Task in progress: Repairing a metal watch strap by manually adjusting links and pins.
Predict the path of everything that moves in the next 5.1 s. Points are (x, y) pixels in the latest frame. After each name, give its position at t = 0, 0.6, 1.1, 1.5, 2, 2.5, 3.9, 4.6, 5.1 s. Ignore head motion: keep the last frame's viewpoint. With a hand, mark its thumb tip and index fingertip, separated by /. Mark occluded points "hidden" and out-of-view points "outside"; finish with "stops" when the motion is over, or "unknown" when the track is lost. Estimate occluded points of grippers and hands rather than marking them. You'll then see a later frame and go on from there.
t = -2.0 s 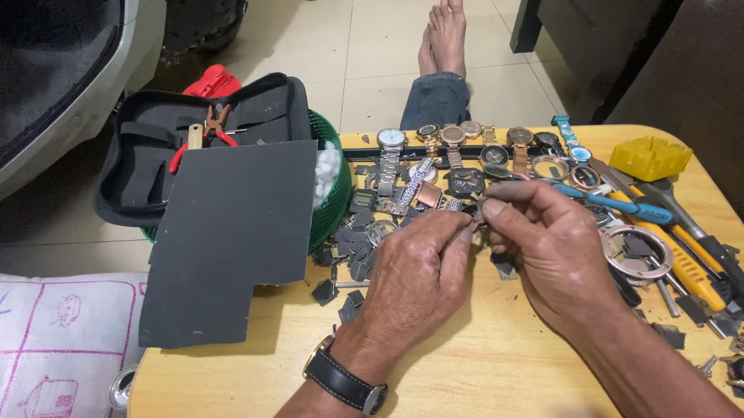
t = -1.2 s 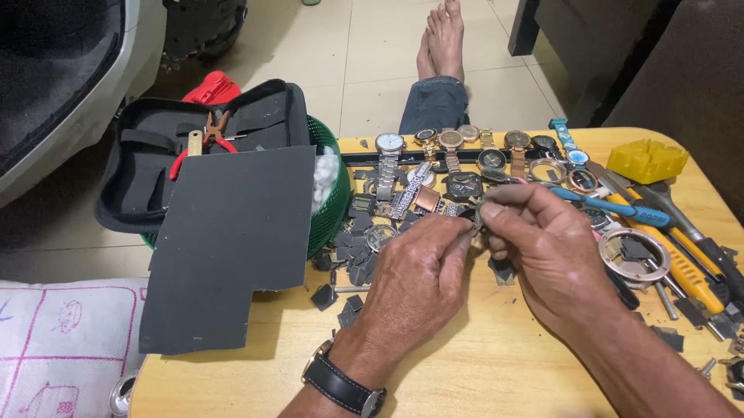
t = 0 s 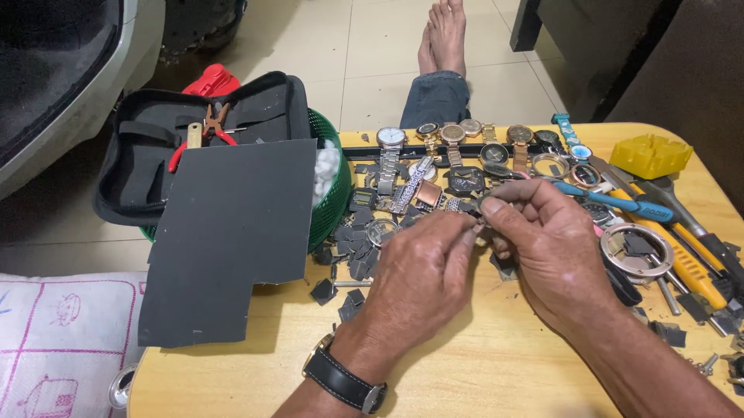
small metal watch strap part: (477, 226) (474, 223) (474, 222) (468, 214) (471, 218) stops
left hand: (470, 236)/(479, 241) (465, 232)/(475, 235) (464, 233)/(474, 230) (460, 225)/(469, 221) (460, 231)/(471, 225) (460, 232)/(472, 225) (462, 235)/(471, 226) (454, 230)/(464, 215) (461, 233)/(468, 218)
right hand: (494, 213)/(496, 192) (495, 212)/(495, 195) (494, 209)/(495, 197) (496, 208)/(488, 208) (492, 210)/(490, 202) (492, 211)/(491, 202) (491, 210)/(490, 199) (489, 212)/(489, 205) (491, 210)/(492, 199)

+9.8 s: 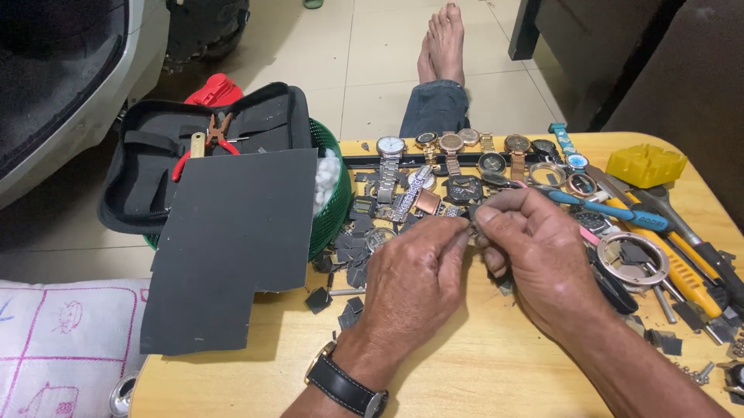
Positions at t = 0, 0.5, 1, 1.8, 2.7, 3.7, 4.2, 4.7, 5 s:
left hand: (462, 241)/(469, 230) (456, 248)/(469, 233) (460, 247)/(473, 230) (454, 240)/(464, 224) (461, 248)/(471, 233) (471, 247)/(471, 239) (464, 239)/(466, 249) stops

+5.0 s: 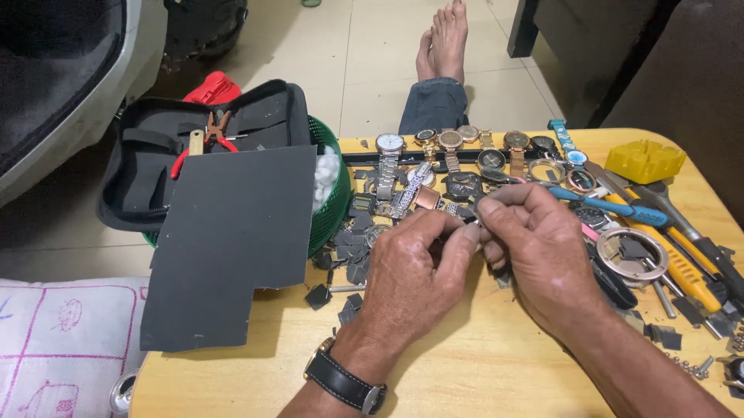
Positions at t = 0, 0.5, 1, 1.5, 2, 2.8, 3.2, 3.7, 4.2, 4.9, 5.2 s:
left hand: (468, 235)/(464, 246) (456, 232)/(462, 242) (452, 231)/(459, 235) (455, 235)/(464, 244) (457, 237)/(466, 247) (455, 233)/(464, 244) (460, 234)/(467, 246) (454, 231)/(463, 238) (454, 234)/(463, 240) (464, 242)/(471, 247) (453, 232)/(460, 237)
right hand: (488, 212)/(487, 200) (485, 217)/(485, 208) (498, 213)/(492, 203) (487, 217)/(482, 209) (487, 219)/(484, 211) (486, 218)/(485, 207) (486, 220)/(483, 212) (483, 221)/(480, 213) (482, 226)/(480, 216) (488, 218)/(487, 210) (487, 222)/(486, 212)

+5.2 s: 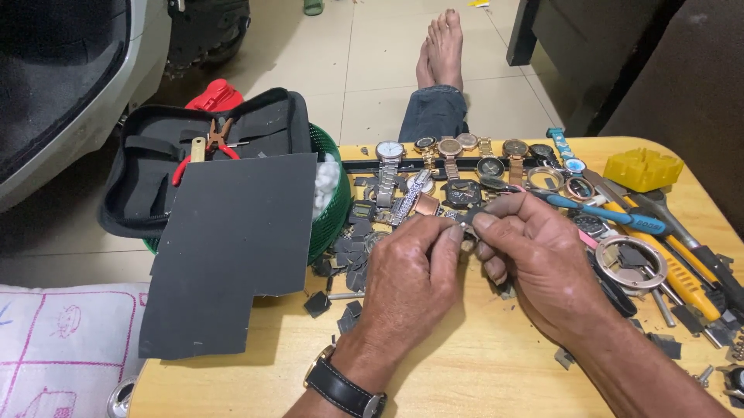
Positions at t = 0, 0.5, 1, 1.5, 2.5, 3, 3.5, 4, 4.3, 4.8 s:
small dark sandpaper piece: (472, 217) (474, 214) (469, 220) (484, 205) (480, 204) (480, 210) (486, 213) (481, 218) (479, 219) (477, 212)
left hand: (453, 234)/(460, 239) (464, 242)/(471, 248) (455, 232)/(462, 238) (456, 238)/(470, 244) (460, 239)/(465, 257) (449, 237)/(462, 244) (461, 230)/(465, 238) (467, 233)/(469, 239) (461, 233)/(466, 227) (463, 239)/(471, 226)
right hand: (486, 224)/(485, 214) (488, 220)/(489, 211) (482, 228)/(479, 218) (496, 215)/(495, 200) (493, 215)/(494, 201) (493, 215)/(489, 200) (502, 222)/(492, 199) (493, 218)/(489, 193) (496, 222)/(490, 197) (488, 219)/(486, 205)

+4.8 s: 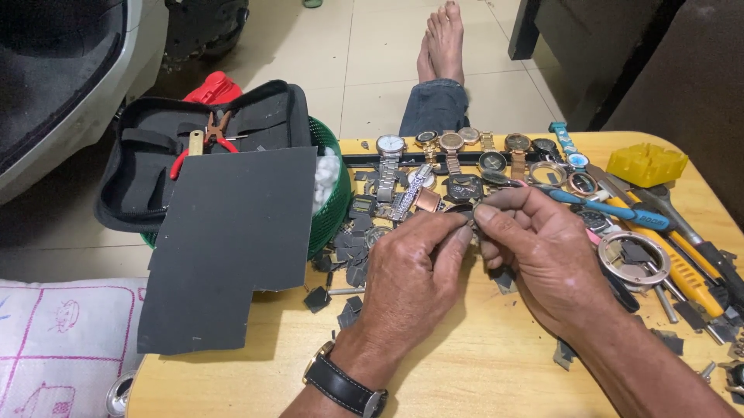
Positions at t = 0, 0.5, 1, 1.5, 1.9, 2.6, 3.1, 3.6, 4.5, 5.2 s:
left hand: (462, 238)/(471, 225) (464, 240)/(472, 232) (470, 241)/(476, 240) (465, 235)/(472, 233) (462, 232)/(469, 232) (463, 234)/(471, 238) (459, 230)/(464, 235) (469, 241)/(474, 242) stops

